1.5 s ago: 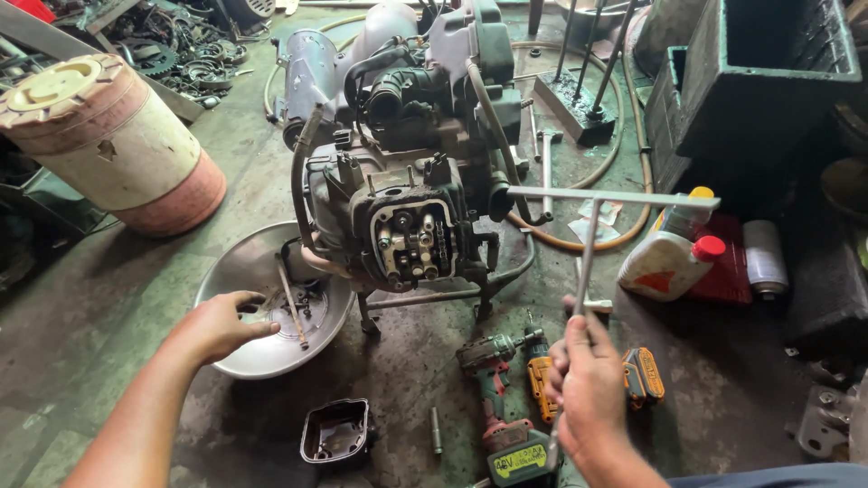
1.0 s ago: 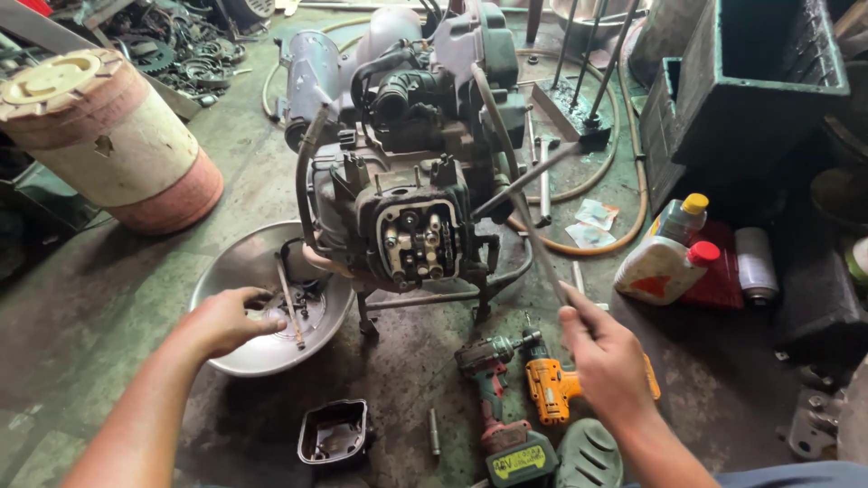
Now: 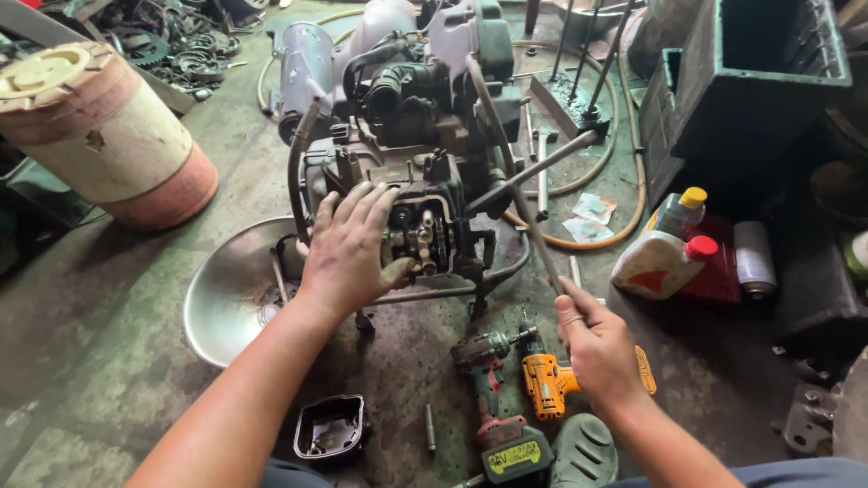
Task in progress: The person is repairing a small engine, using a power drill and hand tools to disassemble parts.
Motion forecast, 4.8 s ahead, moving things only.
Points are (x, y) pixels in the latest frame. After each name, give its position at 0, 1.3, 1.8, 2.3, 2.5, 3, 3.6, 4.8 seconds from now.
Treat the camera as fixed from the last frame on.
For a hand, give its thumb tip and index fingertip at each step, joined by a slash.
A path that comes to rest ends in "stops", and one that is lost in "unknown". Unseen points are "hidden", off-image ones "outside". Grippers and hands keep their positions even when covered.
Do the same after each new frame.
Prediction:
silver T-handle socket wrench: (522, 178) (538, 179) (533, 183) (532, 180) (533, 179) (554, 175) (422, 321) (251, 317)
left hand: (408, 261)/(390, 186) (365, 266)/(338, 185) (366, 268)/(342, 190) (364, 273)/(342, 193) (364, 274)/(342, 194) (358, 268)/(333, 195) (408, 318)/(398, 250) (232, 268)/(225, 276)
right hand: (559, 301)/(552, 278) (553, 309)/(539, 290) (557, 302)/(542, 288) (558, 303)/(543, 286) (564, 305)/(549, 288) (569, 303)/(550, 291) (518, 349)/(508, 314) (508, 382)/(518, 406)

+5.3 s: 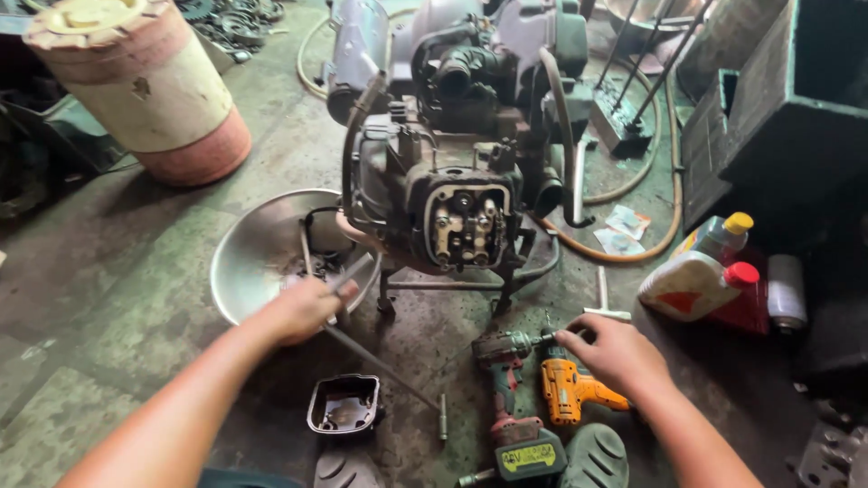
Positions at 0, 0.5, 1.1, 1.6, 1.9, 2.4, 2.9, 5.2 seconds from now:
silver T-handle socket wrench: (359, 350) (325, 422) (288, 427) (288, 427) (288, 427) (288, 427) (288, 427) hidden
small scooter engine: (458, 133) (458, 133) (458, 133) (470, 131) (456, 123) (572, 139) (528, 140) (528, 140)
left hand: (353, 292)/(330, 312) (344, 408)/(325, 418) (341, 329)/(330, 326) (424, 302)/(421, 293) (424, 307)/(421, 305) (502, 316)/(486, 307) (442, 333)/(433, 318) (263, 307)/(236, 302)
right hand: (563, 331)/(577, 328) (544, 374)/(555, 362) (572, 254)/(581, 255) (568, 151)/(587, 150) (576, 147)/(599, 136) (559, 201)/(556, 203) (598, 269)/(605, 274) unknown

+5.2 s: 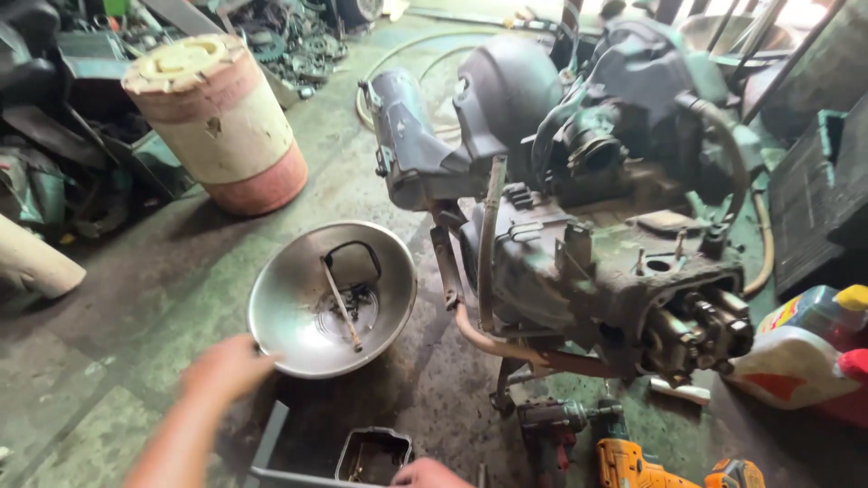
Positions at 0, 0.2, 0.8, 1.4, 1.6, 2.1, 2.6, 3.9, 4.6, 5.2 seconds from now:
silver T-handle socket wrench: hidden (319, 387) (358, 253) (358, 253) (357, 251) (353, 242) (379, 245) (404, 258) (381, 259) (364, 256)
darker T-handle socket wrench: hidden hidden hidden hidden hidden hidden hidden hidden outside (366, 396)
left hand: (288, 362)/(263, 351) (233, 331)/(223, 336) (238, 229)/(267, 241) (261, 227)/(284, 241) (265, 226)/(285, 237) (265, 218)/(281, 229) (250, 193)/(285, 232) unknown

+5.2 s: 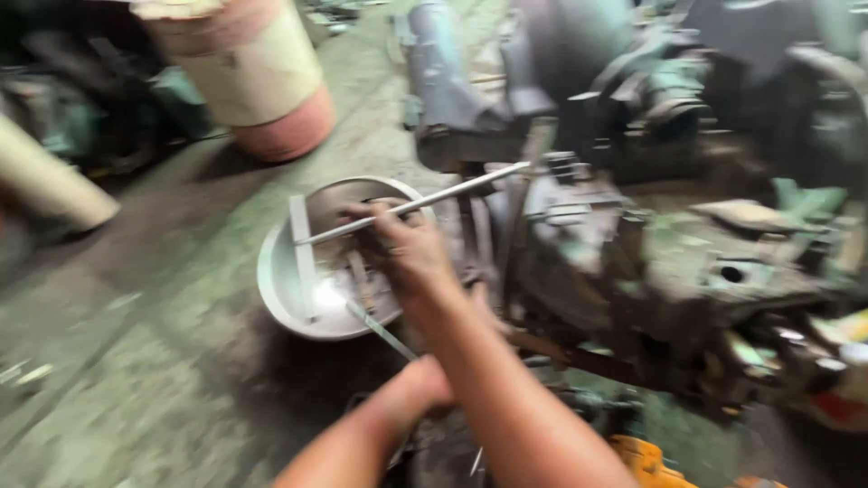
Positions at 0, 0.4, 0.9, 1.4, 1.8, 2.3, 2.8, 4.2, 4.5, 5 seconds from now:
silver T-handle socket wrench: (407, 207) (414, 203) (404, 203) (410, 194) (403, 193) (412, 186) (417, 190) (399, 186) (408, 195) (375, 188)
darker T-handle socket wrench: (400, 350) (424, 372) stops
left hand: (463, 388)/(468, 382) (320, 318)/(311, 289) (297, 216)/(310, 248) (287, 221)/(292, 226) (295, 222)/(292, 203) (290, 210)/(297, 203) (291, 216)/(283, 188) (277, 214)/(266, 186) (260, 182)/(254, 165) (523, 175)/(522, 143)
right hand: (379, 204)/(368, 207) (380, 206)/(372, 208) (385, 197)/(379, 195) (394, 183)/(391, 173) (389, 180)/(383, 178) (391, 174)/(387, 171) (396, 185)/(398, 177) stops

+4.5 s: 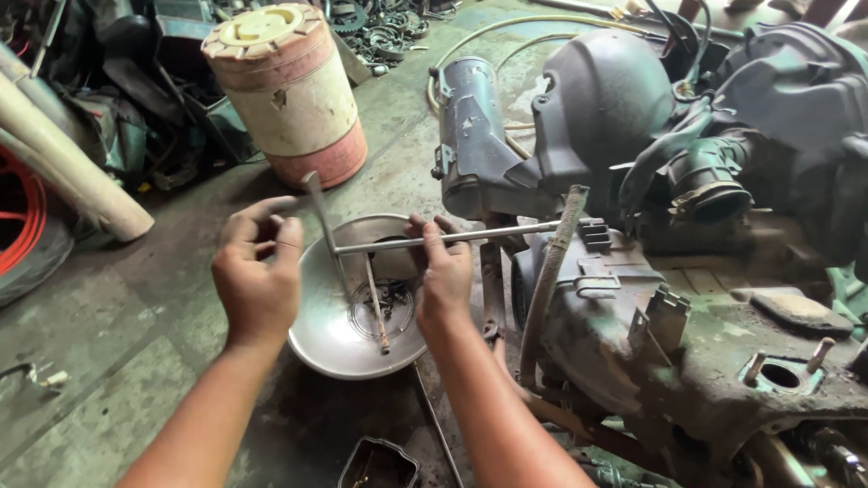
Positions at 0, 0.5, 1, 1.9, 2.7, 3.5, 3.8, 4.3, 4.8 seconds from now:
silver T-handle socket wrench: (441, 239) (408, 230) (388, 295) (455, 368) (427, 282) (444, 292) (447, 290) (438, 275) (444, 269)
round metal bowl: (366, 297) (366, 297) (366, 297) (366, 297) (366, 297) (353, 275) (353, 264) (355, 245) (355, 245)
left hand: (306, 221)/(302, 205) (558, 230)/(558, 198) (453, 198)/(443, 194) (409, 326)/(406, 314) (397, 292)/(407, 309) (385, 347)/(397, 326) (371, 319)/(374, 312) (404, 278)/(410, 280) (397, 256)/(408, 265)
right hand: (431, 227)/(433, 219) (433, 225)/(427, 221) (363, 314)/(361, 316) (467, 346)/(460, 358) (465, 266)/(458, 277) (468, 271)/(459, 277) (468, 276)/(462, 279) (461, 265)/(457, 267) (459, 269)/(451, 272)

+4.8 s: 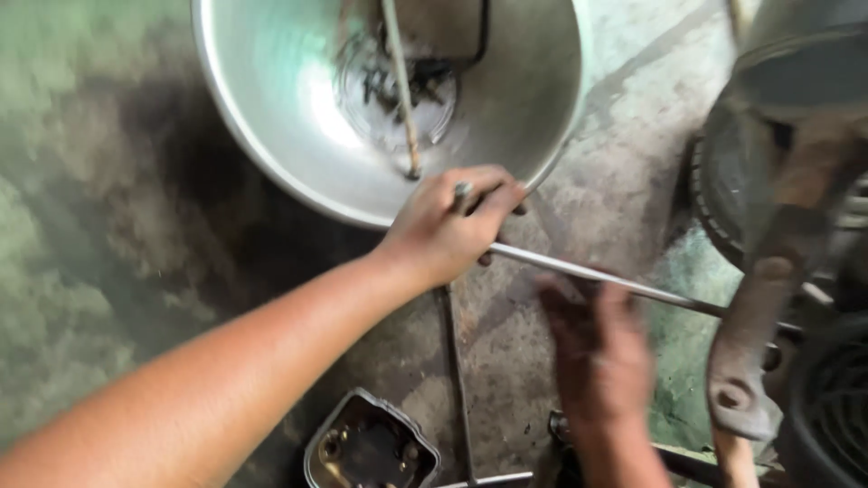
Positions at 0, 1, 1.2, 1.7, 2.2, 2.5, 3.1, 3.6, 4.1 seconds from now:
silver T-handle socket wrench: (597, 277) (607, 282) (614, 293) (559, 419) outside outside outside stops
left hand: (519, 193)/(519, 211) (513, 151)/(491, 217) (516, 146)/(494, 209) (413, 384)/(405, 376) outside/(235, 448) outside/(239, 458) outside outside outside
right hand: (610, 279)/(579, 262) (449, 243)/(435, 234) (472, 237)/(437, 263) (516, 409)/(480, 421) outside outside outside outside outside

